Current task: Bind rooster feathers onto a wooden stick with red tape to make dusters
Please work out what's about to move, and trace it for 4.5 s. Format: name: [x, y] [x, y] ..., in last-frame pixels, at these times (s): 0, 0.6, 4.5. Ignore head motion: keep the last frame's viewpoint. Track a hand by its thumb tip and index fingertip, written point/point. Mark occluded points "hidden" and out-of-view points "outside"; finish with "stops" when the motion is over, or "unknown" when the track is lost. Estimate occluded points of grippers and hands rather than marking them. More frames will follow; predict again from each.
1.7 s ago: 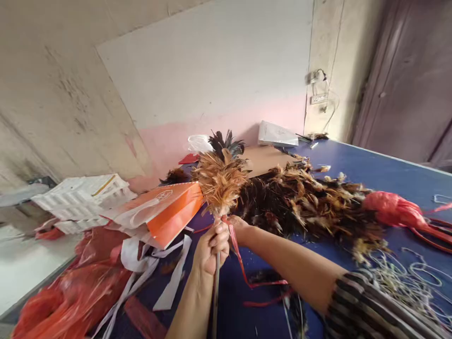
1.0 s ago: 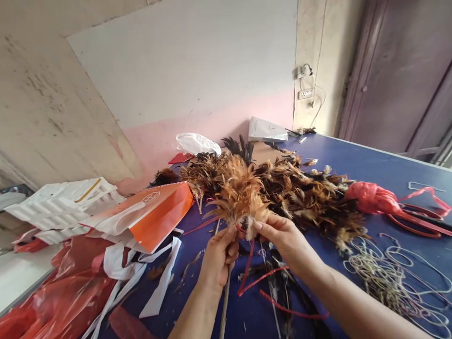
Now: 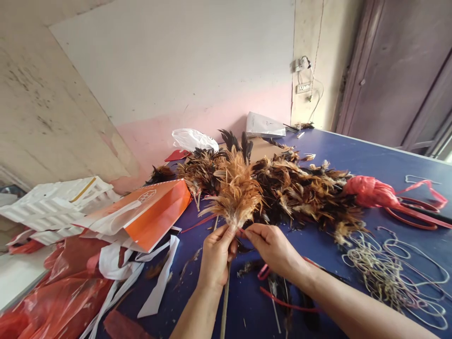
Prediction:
rooster feather duster on wooden stick: [235, 196] [249, 199] [251, 205]
red plastic tape strip: [264, 273] [275, 287] hidden
left hand: [237, 223]/[239, 234] [247, 233]/[248, 246] [254, 277]/[252, 287]
right hand: [245, 232]/[250, 248] [243, 235]/[250, 249] [276, 257]/[275, 263]

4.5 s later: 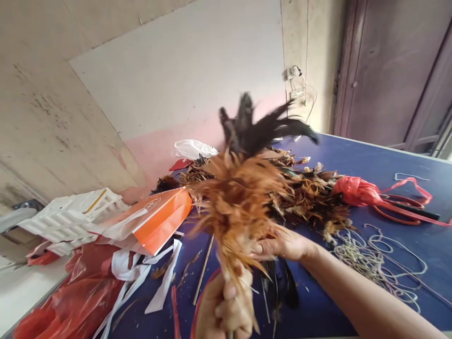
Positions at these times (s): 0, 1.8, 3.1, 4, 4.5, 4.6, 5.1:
rooster feather duster on wooden stick: [237, 207] [238, 204] [229, 200] [239, 204] [241, 202] [241, 203] [245, 202]
red plastic tape strip: hidden [327, 255] [283, 245] [275, 239] hidden hidden hidden
tuft of brown and black feathers: hidden hidden [273, 183] [248, 207] [249, 205] [250, 205] [255, 209]
left hand: [237, 267]/[235, 274] [235, 226]/[239, 226] [229, 225]/[231, 222] [239, 229]/[240, 228] [240, 226]/[241, 230] [240, 226]/[243, 228] [243, 225]/[245, 231]
right hand: [255, 250]/[259, 257] [327, 204]/[329, 210] [270, 186]/[272, 187] [248, 214]/[247, 216] [242, 218]/[243, 221] [245, 218]/[250, 224] [247, 224]/[248, 227]

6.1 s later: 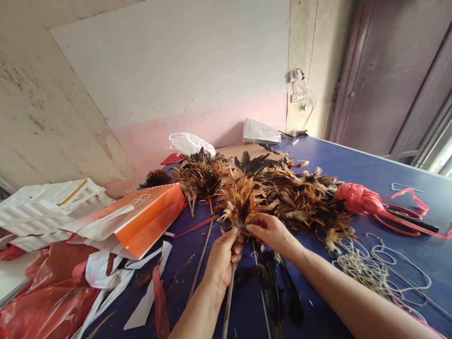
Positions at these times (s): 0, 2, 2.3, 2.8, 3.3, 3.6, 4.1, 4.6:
rooster feather duster on wooden stick: [240, 202] [263, 201] [254, 201] [268, 200] [243, 195] [252, 195] [252, 200] [237, 199]
red plastic tape strip: hidden hidden hidden hidden [256, 229] [260, 226] [257, 232] [310, 272]
left hand: [239, 228]/[240, 238] [255, 248]/[252, 246] [255, 243]/[253, 255] [276, 257]/[273, 260] [250, 228]/[250, 231] [254, 227]/[253, 226] [255, 234]/[255, 234] [240, 229]/[242, 226]
right hand: [247, 227]/[248, 229] [243, 238]/[250, 255] [253, 242]/[266, 261] [264, 243]/[282, 263] [264, 231]/[261, 246] [264, 226]/[261, 240] [256, 237]/[258, 251] [265, 225]/[268, 240]

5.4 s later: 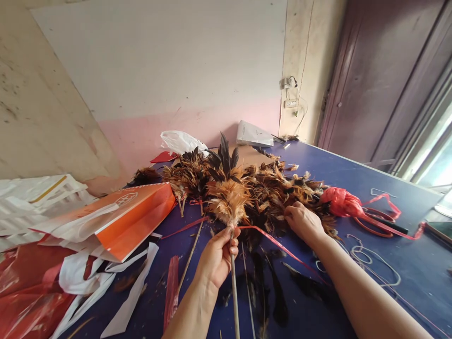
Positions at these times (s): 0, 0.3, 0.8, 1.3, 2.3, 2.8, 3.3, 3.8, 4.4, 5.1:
rooster feather duster on wooden stick: [228, 202] [229, 204] [230, 205] [232, 205] [225, 200] [228, 203] [233, 202] [236, 204] [230, 202] [228, 192]
red plastic tape strip: [282, 248] [284, 250] [282, 252] [288, 252] [266, 270] [262, 273] [258, 275] [259, 278] [258, 277] [275, 254]
tuft of brown feathers: [282, 213] [279, 213] [276, 220] [273, 212] [230, 210] [229, 218] [235, 215] hidden hidden hidden
left hand: [231, 231]/[234, 228] [232, 232]/[235, 229] [233, 233]/[235, 229] [233, 233]/[235, 230] [233, 229]/[234, 226] [236, 228]/[236, 228] [239, 228]/[241, 227] [239, 230]/[242, 229] [236, 227]/[239, 229] [223, 232]/[219, 232]
right hand: [287, 215]/[285, 216] [282, 213]/[281, 213] [276, 206]/[272, 202] [287, 200]/[289, 203] [240, 218]/[244, 227] [240, 230]/[241, 240] [239, 224]/[241, 229] [237, 225]/[242, 230] [241, 222]/[241, 226] [249, 225]/[246, 223]

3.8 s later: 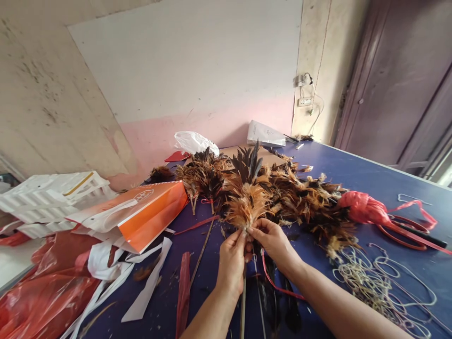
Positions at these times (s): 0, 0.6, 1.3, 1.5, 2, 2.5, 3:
rooster feather duster on wooden stick: [247, 204] [242, 202] [240, 192] [248, 191] [239, 194] stops
red plastic tape strip: [270, 281] [270, 279] [288, 258] [291, 271] [291, 266] [279, 279] [271, 278]
left hand: [250, 230]/[253, 230] [247, 228]/[250, 229] [235, 231]/[231, 231] [241, 231]/[237, 233] [236, 231]/[234, 231] [234, 232]/[235, 234] [232, 232]/[235, 234]
right hand: [249, 226]/[253, 231] [252, 222]/[253, 227] [261, 226]/[257, 224] [254, 243]/[255, 246] [261, 229]/[255, 225] [255, 235]/[254, 240] [263, 228]/[257, 223]

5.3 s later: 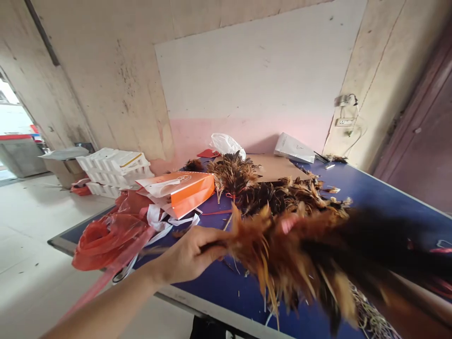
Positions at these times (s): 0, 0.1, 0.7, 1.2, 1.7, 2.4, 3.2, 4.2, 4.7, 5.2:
rooster feather duster on wooden stick: [279, 250] [265, 206] [264, 196] [259, 195] [250, 198] [247, 199] [252, 198] [256, 201] [258, 201] [260, 198]
red plastic tape strip: hidden [320, 241] [271, 242] [276, 236] [266, 256] [271, 297] [272, 284] [272, 285] [283, 285] [276, 284]
tuft of brown feathers: hidden hidden hidden hidden hidden [293, 234] [262, 211] [255, 213] [261, 215] [263, 213]
left hand: [223, 247]/[226, 241] [221, 229]/[223, 233] [260, 216]/[257, 220] [255, 217]/[252, 221] [245, 219]/[245, 219] [241, 222]/[243, 220] [248, 220]/[248, 222] [254, 222]/[253, 227] [255, 223]/[253, 229] [253, 225]/[253, 225]
right hand: [272, 221]/[275, 228] [270, 232]/[272, 242] [276, 243]/[270, 256] [282, 239]/[273, 248] [275, 272]/[268, 276] [305, 238]/[294, 237] [255, 218]/[256, 223] [254, 221]/[255, 224] [253, 224]/[256, 232] [256, 222]/[256, 229]

